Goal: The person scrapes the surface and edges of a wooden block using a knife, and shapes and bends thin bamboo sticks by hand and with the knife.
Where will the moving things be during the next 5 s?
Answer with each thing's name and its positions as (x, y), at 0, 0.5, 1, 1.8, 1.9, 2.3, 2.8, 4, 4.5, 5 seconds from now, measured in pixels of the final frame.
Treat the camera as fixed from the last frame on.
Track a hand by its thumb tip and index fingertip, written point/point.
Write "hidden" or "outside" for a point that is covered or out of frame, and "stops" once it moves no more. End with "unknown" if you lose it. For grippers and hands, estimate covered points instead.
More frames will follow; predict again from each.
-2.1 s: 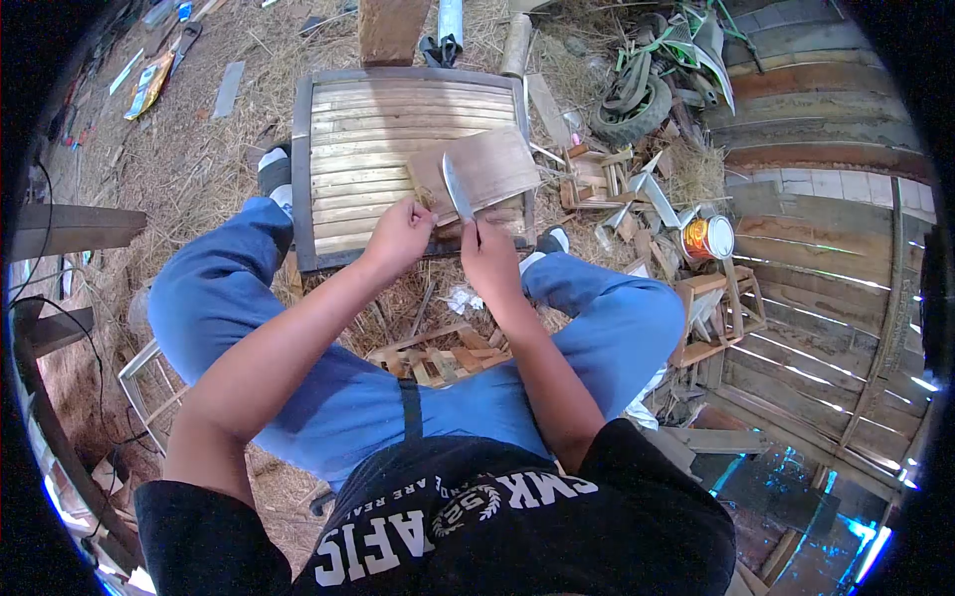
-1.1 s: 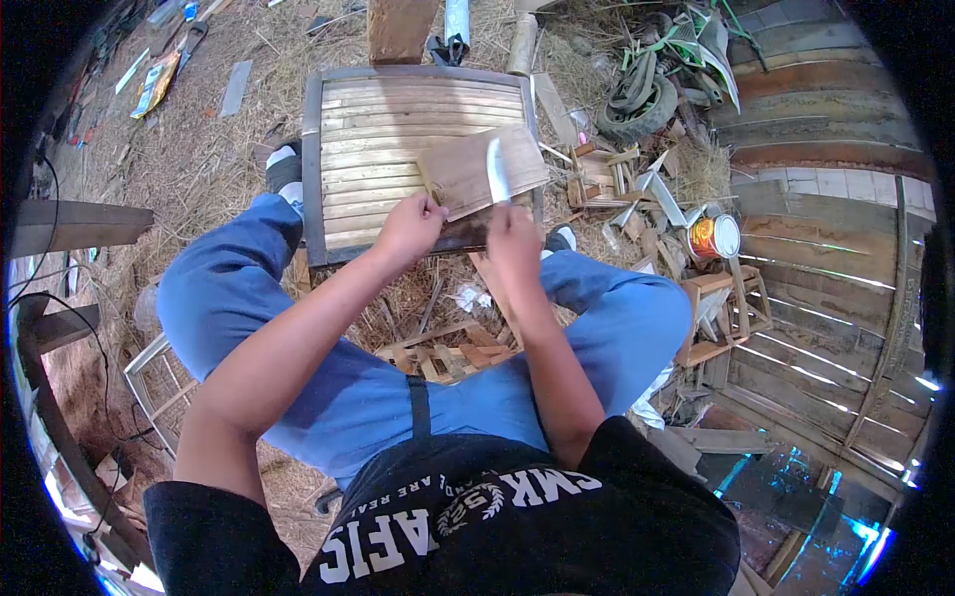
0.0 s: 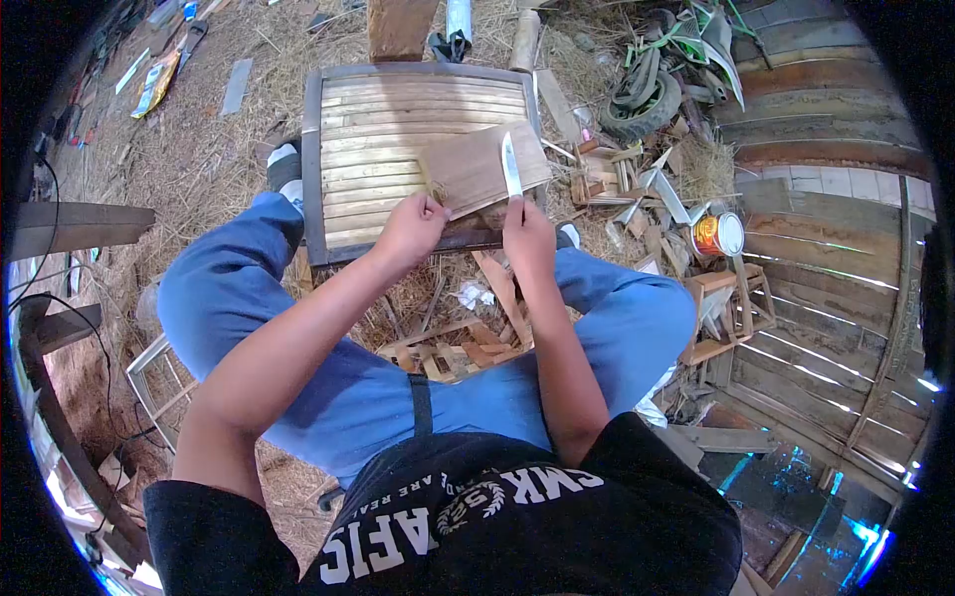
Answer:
knife with black handle: (513, 182) (475, 195) (519, 181) (496, 184) (464, 194) (498, 184) (468, 192) (533, 177) (500, 188) (534, 176)
right hand: (504, 200)/(501, 222) (486, 212)/(488, 231) (523, 197)/(515, 219) (495, 205)/(493, 221) (473, 216)/(476, 230) (498, 205)/(497, 220) (483, 210)/(487, 225) (537, 193)/(532, 207) (512, 203)/(513, 214) (527, 197)/(519, 216)

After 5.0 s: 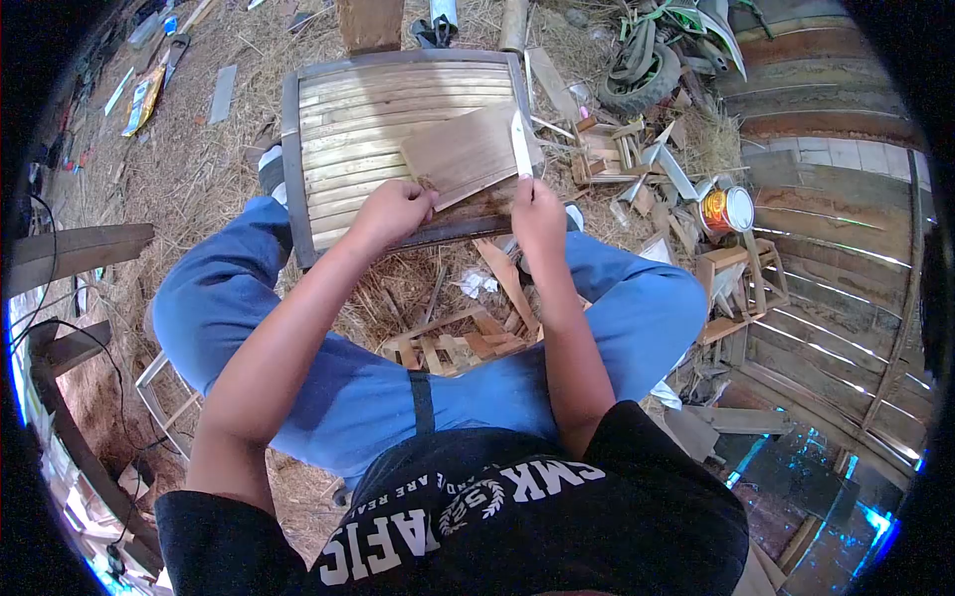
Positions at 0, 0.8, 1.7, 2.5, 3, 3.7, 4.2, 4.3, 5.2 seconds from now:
knife with black handle: (522, 159) (465, 178) (513, 163) (622, 109) (673, 59) (653, 41) (696, 46) stops
thin bamboo stick: (475, 191) (483, 188) (473, 190) (539, 150) (588, 111) (591, 98) (611, 97) stops
left hand: (435, 198)/(421, 219) (436, 193)/(423, 216) (435, 196)/(420, 218) (482, 159)/(470, 192) (561, 121)/(558, 158) (578, 114)/(573, 127) (587, 122)/(581, 128) stops
right hand: (516, 182)/(510, 202) (482, 196)/(482, 212) (513, 182)/(511, 198) (612, 120)/(602, 144) (650, 66)/(627, 64) (630, 59)/(612, 63) (671, 57)/(652, 55) stops

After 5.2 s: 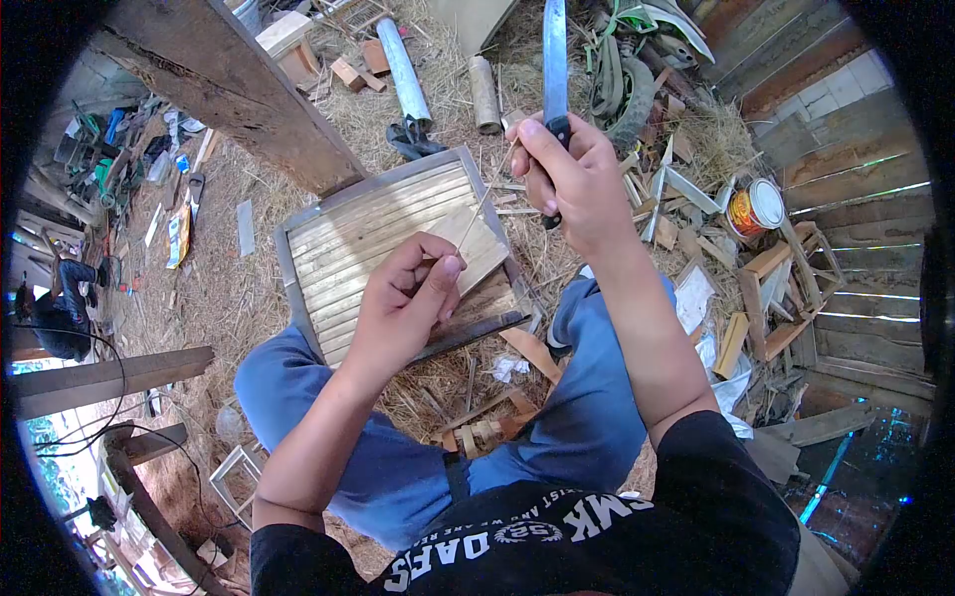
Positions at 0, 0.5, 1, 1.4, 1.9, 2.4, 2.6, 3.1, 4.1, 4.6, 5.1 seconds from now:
knife with black handle: (555, 97) (552, 99) (550, 98) (549, 97) (546, 99) (541, 100) (540, 100) (524, 112) (512, 150) (514, 151) (540, 132)
thin bamboo stick: (475, 219) (473, 219) (472, 219) (471, 218) (468, 221) (466, 221) (463, 225) (454, 250) (429, 297) (426, 294) (431, 303)
left hand: (455, 262)/(457, 265) (452, 261)/(456, 267) (451, 257)/(459, 272) (452, 259)/(459, 272) (453, 262)/(456, 271) (450, 260)/(455, 271) (434, 251)/(451, 270) (444, 258)/(456, 274) (435, 283)/(447, 297) (430, 278)/(447, 297) (441, 285)/(448, 290)
right hand: (528, 126)/(511, 136) (528, 124)/(509, 137) (521, 126)/(510, 138) (520, 126)/(509, 138) (521, 126)/(504, 136) (518, 127)/(501, 139) (517, 125)/(500, 136) (501, 143)/(490, 156) (507, 191)/(476, 212) (505, 194)/(479, 211) (516, 164)/(501, 172)

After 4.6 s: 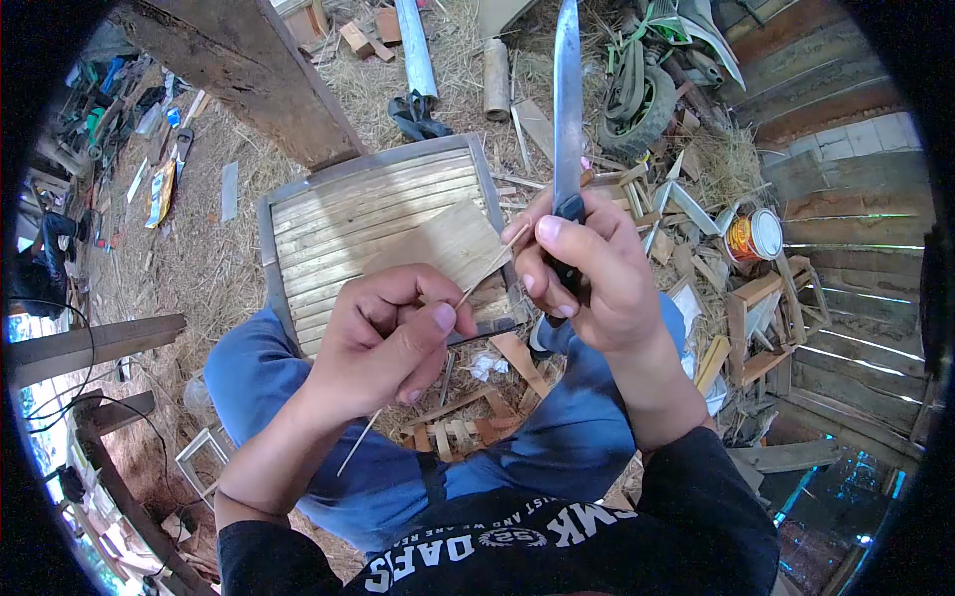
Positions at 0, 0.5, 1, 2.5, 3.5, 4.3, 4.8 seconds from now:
knife with black handle: (567, 170) (598, 151) (552, 177) (483, 257) (446, 289) (449, 286) (443, 296)
thin bamboo stick: (439, 328) (439, 333) (417, 366) (428, 313) (432, 316) stops
left hand: (445, 309)/(459, 329) (453, 313)/(461, 319) (437, 343)/(440, 349) (391, 326)/(381, 325) (394, 322)/(394, 329) stops
right hand: (549, 221)/(513, 234) (563, 183)/(543, 188) (523, 206)/(508, 217) (485, 281)/(485, 293) (447, 315)/(461, 316) (442, 319)/(450, 325) (447, 318)/(457, 327)

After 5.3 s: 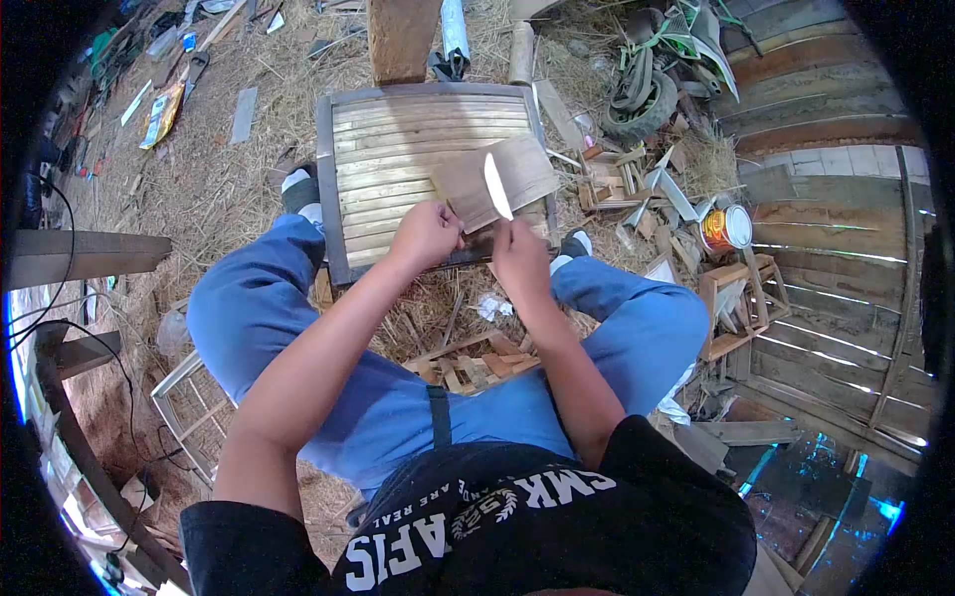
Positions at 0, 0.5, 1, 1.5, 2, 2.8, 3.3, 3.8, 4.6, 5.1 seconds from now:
knife with black handle: (501, 203) (498, 201) (499, 201) (478, 207) (532, 190) (484, 211) (517, 193) (501, 205) (514, 193) (464, 215)
right hand: (505, 221)/(507, 235) (492, 225)/(496, 236) (492, 227)/(497, 239) (485, 235)/(489, 247) (531, 209)/(530, 224) (497, 235)/(501, 243) (520, 213)/(517, 225) (509, 223)/(510, 239) (513, 213)/(515, 229) (486, 235)/(490, 246)

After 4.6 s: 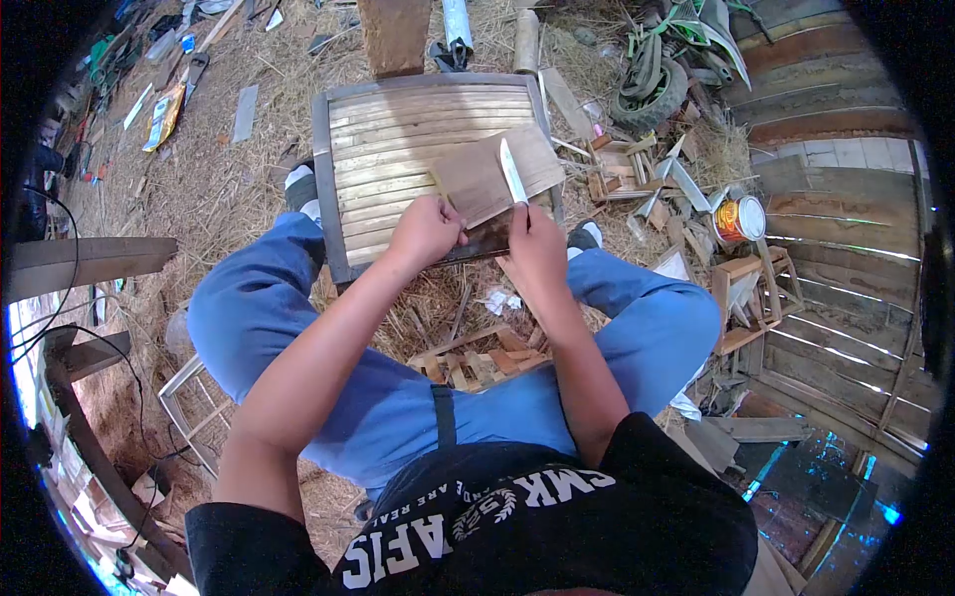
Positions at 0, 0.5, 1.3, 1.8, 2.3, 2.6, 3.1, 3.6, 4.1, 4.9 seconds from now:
knife with black handle: (516, 186) (464, 210) (533, 181) (584, 176) (502, 204) (515, 193) (515, 200) (516, 203) stops
thin bamboo stick: (498, 215) (509, 206) (501, 212) (504, 210) (507, 210) (498, 215) (508, 212) (502, 213) (514, 201) (517, 203)
right hand: (515, 207)/(518, 223) (487, 230)/(492, 242) (528, 205)/(526, 216) (585, 195)/(581, 209) (513, 227)/(528, 232) (526, 213)/(534, 233) (524, 220)/(534, 240) stops

